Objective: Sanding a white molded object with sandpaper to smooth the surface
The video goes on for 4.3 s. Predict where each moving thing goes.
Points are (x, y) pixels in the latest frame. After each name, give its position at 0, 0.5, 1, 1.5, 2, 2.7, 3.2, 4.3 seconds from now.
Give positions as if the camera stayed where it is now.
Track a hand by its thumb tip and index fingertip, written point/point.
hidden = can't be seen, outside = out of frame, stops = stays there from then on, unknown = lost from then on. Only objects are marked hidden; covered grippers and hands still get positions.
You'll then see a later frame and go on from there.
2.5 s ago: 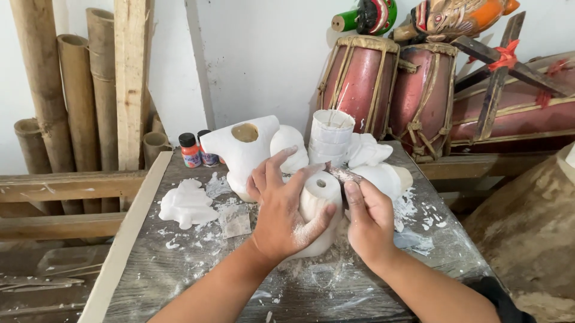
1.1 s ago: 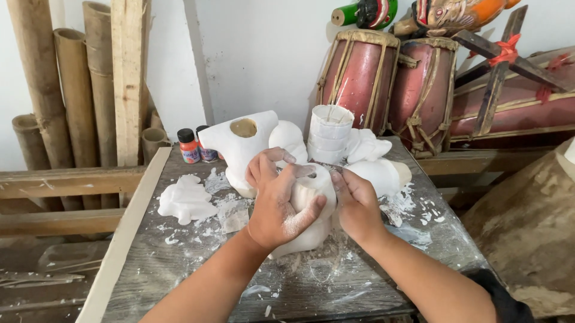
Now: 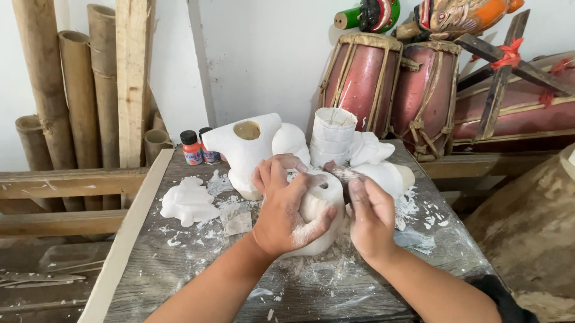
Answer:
white molded figure piece with small hole: (319, 214) (318, 214) (318, 215) (321, 210) (304, 197) (322, 203) stops
dusty reddish-brown sandpaper: (343, 177) (338, 177) (340, 180) (347, 176) (344, 181) (349, 179) (350, 184) (365, 168)
left hand: (337, 212)/(320, 184) (336, 210)/(319, 182) (337, 211)/(320, 183) (340, 212)/(320, 171) (322, 188)/(298, 161) (337, 206)/(309, 169) (337, 208)/(316, 174) (337, 210)/(316, 173)
right hand: (357, 187)/(337, 194) (341, 174)/(328, 193) (341, 176)/(324, 188) (358, 168)/(344, 171) (356, 168)/(349, 191) (357, 175)/(344, 159) (362, 185)/(341, 190) (369, 178)/(356, 179)

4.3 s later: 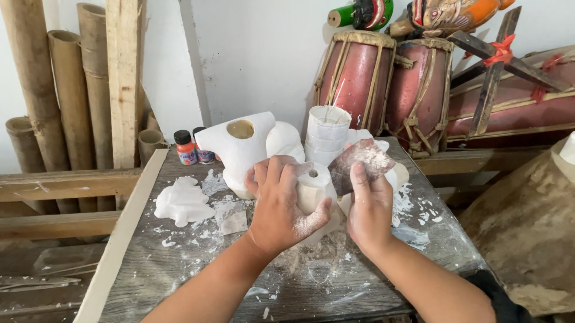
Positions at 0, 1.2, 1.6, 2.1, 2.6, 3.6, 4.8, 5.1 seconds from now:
dusty reddish-brown sandpaper: (358, 163) (347, 173) (348, 185) (354, 182) (361, 185) (354, 178) (363, 183) (363, 185)
right hand: (362, 174)/(350, 175) (334, 178)/(330, 164) (339, 182)/(325, 159) (344, 184)/(325, 165) (339, 186)/(326, 192) (341, 195)/(329, 193) (338, 175)/(328, 187) (344, 177)/(329, 190)

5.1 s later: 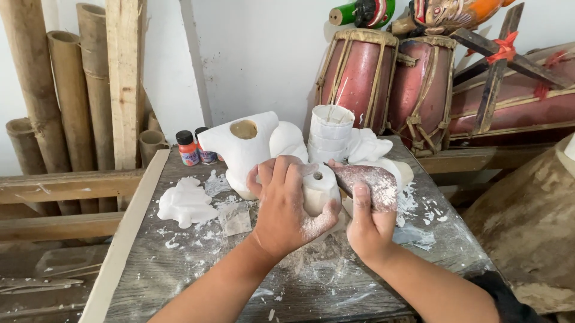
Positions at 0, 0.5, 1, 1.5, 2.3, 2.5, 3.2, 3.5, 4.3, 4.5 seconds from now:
dusty reddish-brown sandpaper: (369, 184) (373, 184) (366, 180) (355, 172) (357, 174) (370, 182) (360, 177) (363, 179) (366, 179) (360, 177)
right hand: (349, 176)/(334, 189) (358, 171)/(340, 183) (355, 178)/(340, 175) (341, 176)/(331, 179) (343, 171)/(333, 181) (345, 164)/(333, 171) (344, 169)/(333, 174) (344, 177)/(334, 178) (346, 165)/(338, 174) (345, 166)/(336, 181)

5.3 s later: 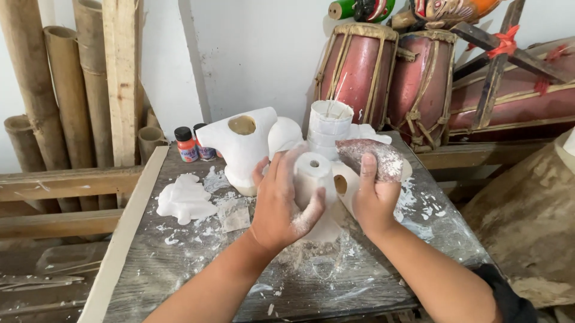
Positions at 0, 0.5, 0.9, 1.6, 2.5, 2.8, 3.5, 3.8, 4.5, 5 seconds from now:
white molded figure piece with small hole: (316, 194) (308, 196) (308, 198) (315, 199) (316, 203) (321, 201) stops
dusty reddish-brown sandpaper: (373, 158) (376, 159) (375, 159) (370, 165) (352, 195) (369, 169) (359, 160) (358, 162) (349, 166) (351, 168)
left hand: (321, 193)/(307, 147) (323, 188)/(307, 157) (320, 183)/(305, 160) (313, 181)/(310, 158) (336, 200)/(314, 159) (338, 209)/(317, 162) (344, 211)/(307, 150) (349, 211)/(310, 146) (348, 210)/(305, 150) (344, 210)/(301, 145)
right hand: (371, 153)/(360, 151) (370, 157)/(365, 148) (369, 157)/(366, 146) (368, 165)/(357, 162) (320, 194)/(327, 188) (339, 181)/(339, 182) (350, 165)/(345, 157) (352, 165)/(346, 160) (343, 172)/(345, 165) (348, 178)/(338, 175)

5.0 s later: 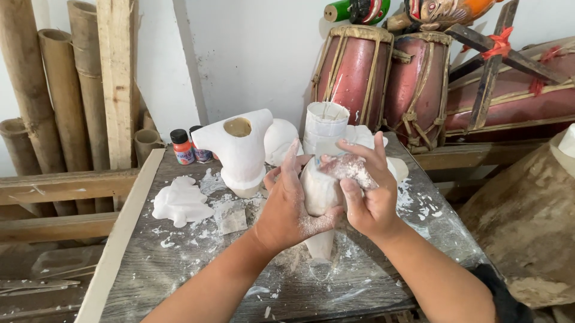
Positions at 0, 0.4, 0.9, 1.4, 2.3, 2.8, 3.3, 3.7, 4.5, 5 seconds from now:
dusty reddish-brown sandpaper: (347, 169) (343, 171) (364, 161) (361, 163) (361, 176) (365, 182) (370, 188) (372, 181) (357, 181) (355, 181)
left hand: (341, 210)/(298, 146) (338, 209)/(297, 146) (340, 205)/(294, 146) (342, 203)/(324, 161) (335, 202)/(313, 172) stops
right hand: (344, 178)/(334, 175) (331, 183)/(324, 176) (360, 165)/(347, 151) (348, 172)/(351, 195) (359, 177)/(348, 145) (362, 179)/(340, 162) (355, 181)/(337, 160) (349, 175)/(346, 155) (343, 176)/(327, 162) (347, 178)/(330, 167)

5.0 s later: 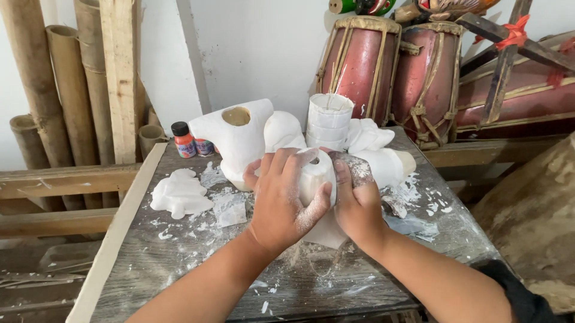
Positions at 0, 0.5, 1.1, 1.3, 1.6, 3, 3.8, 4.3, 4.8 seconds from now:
dusty reddish-brown sandpaper: (354, 170) (359, 170) (357, 166) (359, 167) (358, 168) (358, 166) (354, 166) (359, 168) (372, 172)
right hand: (346, 167)/(328, 156) (348, 163)/(325, 148) (343, 162)/(325, 147) (343, 162)/(325, 146) (345, 162)/(328, 144) (343, 162)/(326, 151) (349, 160)/(326, 147) (348, 161)/(327, 146) (362, 166)/(337, 145)

